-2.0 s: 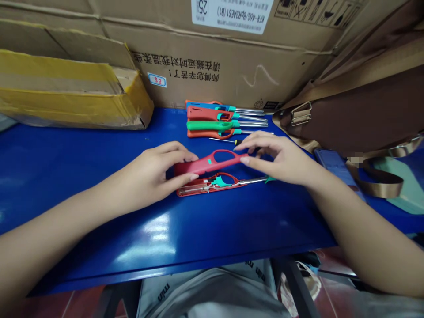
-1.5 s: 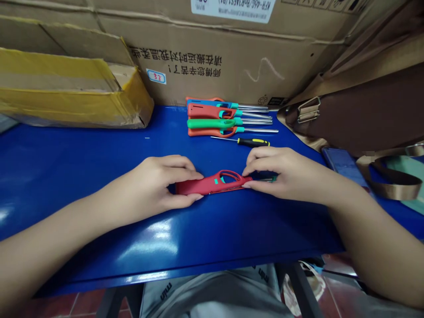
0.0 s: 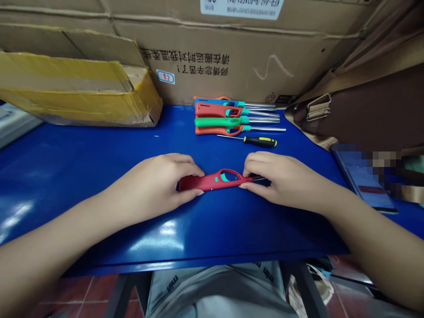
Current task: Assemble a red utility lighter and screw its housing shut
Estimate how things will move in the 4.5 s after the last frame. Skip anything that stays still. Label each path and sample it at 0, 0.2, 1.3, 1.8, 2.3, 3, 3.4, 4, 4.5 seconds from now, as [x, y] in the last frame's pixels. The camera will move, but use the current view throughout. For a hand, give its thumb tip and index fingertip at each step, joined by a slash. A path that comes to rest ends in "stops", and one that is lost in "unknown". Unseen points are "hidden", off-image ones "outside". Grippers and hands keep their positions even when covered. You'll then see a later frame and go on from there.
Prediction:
red utility lighter body: [213, 184] [214, 182] [221, 179] [224, 182] [230, 184] [237, 177] [236, 177] [236, 181] [232, 188]
red lighter housing cover: [209, 181] [210, 179] [219, 174] [222, 179] [227, 181] [230, 173] [229, 173] [229, 179] [225, 186]
left hand: [201, 189]/[205, 180] [200, 191]/[203, 179] [206, 185]/[202, 184] [210, 188]/[204, 190] [218, 193]/[218, 189] [213, 187]/[219, 176] [212, 185]/[217, 174] [219, 193]/[228, 182] [228, 199]/[228, 179]
right hand: [243, 183]/[247, 182] [242, 184]/[247, 181] [240, 182]/[251, 181] [239, 188]/[247, 183] [233, 187]/[243, 184] [242, 180]/[251, 178] [243, 182]/[249, 181] [234, 186]/[232, 178] [230, 192]/[223, 184]

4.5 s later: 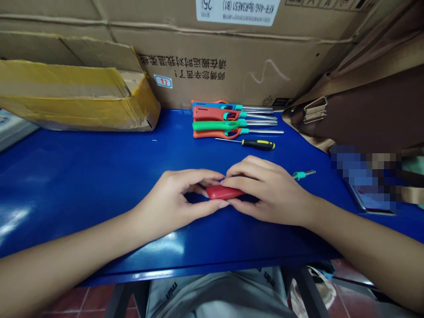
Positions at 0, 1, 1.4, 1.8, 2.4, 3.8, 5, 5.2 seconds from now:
red utility lighter body: [231, 193] [224, 206] [234, 188] [234, 188] [235, 188] [235, 186] stops
red lighter housing cover: [224, 191] [221, 205] [228, 185] [227, 185] [229, 187] [229, 184] stops
left hand: [227, 204]/[226, 184] [235, 218]/[228, 192] [216, 199]/[217, 174] [212, 196]/[217, 175] [213, 198]/[222, 182] [213, 195]/[219, 174] [214, 198]/[220, 184] [213, 198]/[219, 183]
right hand: [229, 197]/[222, 189] [225, 211]/[216, 204] [235, 198]/[233, 187] [234, 197]/[232, 186] [239, 196]/[239, 186] [236, 195]/[236, 184] [237, 196]/[230, 186] [238, 193]/[228, 182]

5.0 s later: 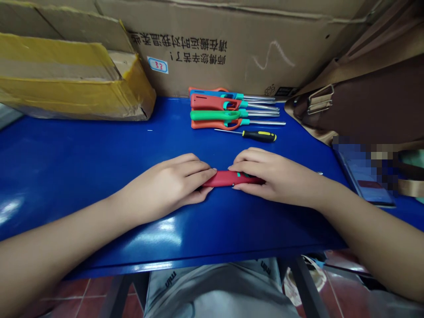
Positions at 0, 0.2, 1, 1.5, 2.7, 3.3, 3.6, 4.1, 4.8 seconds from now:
red utility lighter body: [232, 179] [231, 178] [230, 175] [229, 176] [227, 170] [223, 174] [219, 172] [219, 176] [218, 177]
red lighter housing cover: [227, 177] [226, 175] [225, 172] [225, 174] [223, 168] [220, 171] [216, 170] [216, 173] [216, 175]
left hand: [213, 190]/[218, 176] [211, 190]/[218, 175] [213, 188]/[217, 177] [213, 188]/[219, 175] [207, 180]/[206, 175] [207, 181]/[207, 175] [213, 181]/[210, 180] [214, 189]/[225, 176] [215, 191]/[221, 182]
right hand: [237, 189]/[229, 178] [238, 185]/[227, 174] [237, 180]/[229, 172] [236, 180]/[232, 177] [244, 174]/[249, 174] [243, 179]/[248, 175] [238, 176]/[241, 170] [238, 179]/[228, 166] [240, 183]/[237, 180]

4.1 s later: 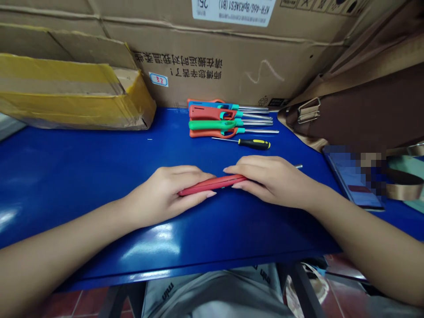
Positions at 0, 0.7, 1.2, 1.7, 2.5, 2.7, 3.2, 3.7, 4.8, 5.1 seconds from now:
red utility lighter body: [216, 183] [216, 184] [215, 182] [217, 184] [202, 166] [203, 168] [210, 176] [212, 181] [213, 174] [214, 180]
red lighter housing cover: [213, 180] [213, 182] [213, 180] [215, 182] [196, 163] [197, 165] [204, 173] [206, 178] [209, 167] [210, 175]
left hand: [211, 196]/[221, 184] [213, 198]/[218, 189] [211, 192]/[217, 184] [210, 193]/[212, 185] [199, 175]/[194, 176] [199, 177]/[197, 177] [202, 185]/[201, 182] [205, 190]/[205, 186] [205, 183]/[206, 172] [208, 190]/[206, 180]
right hand: [234, 186]/[225, 174] [237, 190]/[233, 187] [234, 192]/[239, 188] [234, 190]/[243, 186] [244, 175]/[248, 176] [243, 172]/[241, 173] [238, 181]/[237, 177] [236, 183]/[234, 178] [245, 173]/[243, 172] [236, 184]/[234, 179]

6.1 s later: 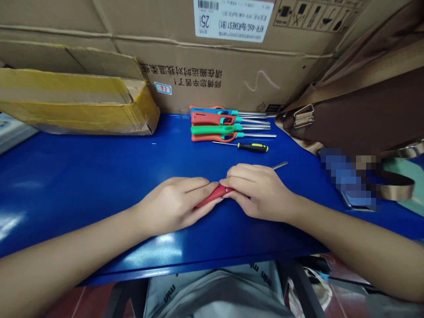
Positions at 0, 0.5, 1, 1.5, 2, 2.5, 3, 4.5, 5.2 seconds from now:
red utility lighter body: [219, 193] [227, 182] [227, 178] [228, 177] [221, 182] [223, 184] [229, 184] [237, 187] [237, 187]
red lighter housing cover: [216, 190] [222, 180] hidden hidden hidden hidden hidden hidden hidden
black and yellow screwdriver: [245, 146] [245, 146] [245, 146] [244, 146] [202, 154] [180, 145] [188, 138] [253, 154] [261, 155]
tiny silver screw: [154, 143] [154, 143] [154, 143] [154, 143] [154, 143] [154, 143] [159, 144] [211, 178] [214, 185]
left hand: [218, 202]/[223, 190] [215, 197]/[217, 182] [210, 178]/[214, 175] [208, 186]/[210, 175] [206, 192]/[209, 182] [205, 196]/[211, 183] [209, 197]/[217, 180] [212, 176]/[211, 181] [216, 190]/[217, 194]
right hand: [225, 190]/[224, 191] [235, 185]/[232, 181] [243, 160]/[236, 153] [247, 152]/[243, 147] [208, 159]/[205, 158] [183, 150]/[181, 149] [186, 139]/[188, 139] [259, 133]/[264, 145] [266, 131]/[271, 146]

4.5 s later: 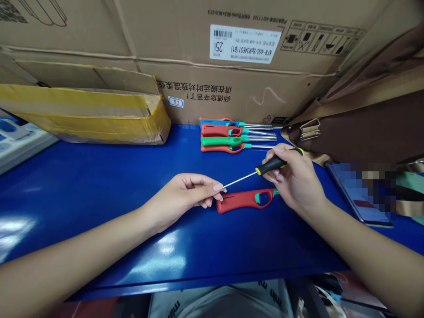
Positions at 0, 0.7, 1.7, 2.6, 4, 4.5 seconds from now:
black and yellow screwdriver: [266, 168] [275, 169] [275, 173] [282, 149] [244, 181] [243, 183]
tiny silver screw: [222, 188] [225, 196] [226, 201] [230, 191] [223, 207] [223, 208]
left hand: [227, 188]/[224, 192] [230, 202]/[230, 206] [228, 206]/[232, 208] [224, 211]/[231, 193] [227, 217]/[232, 201] [227, 217]/[233, 199]
right hand: [271, 148]/[276, 159] [279, 146]/[283, 160] [277, 150]/[286, 160] [284, 112]/[291, 115] [239, 182]/[247, 142] [237, 186]/[245, 145]

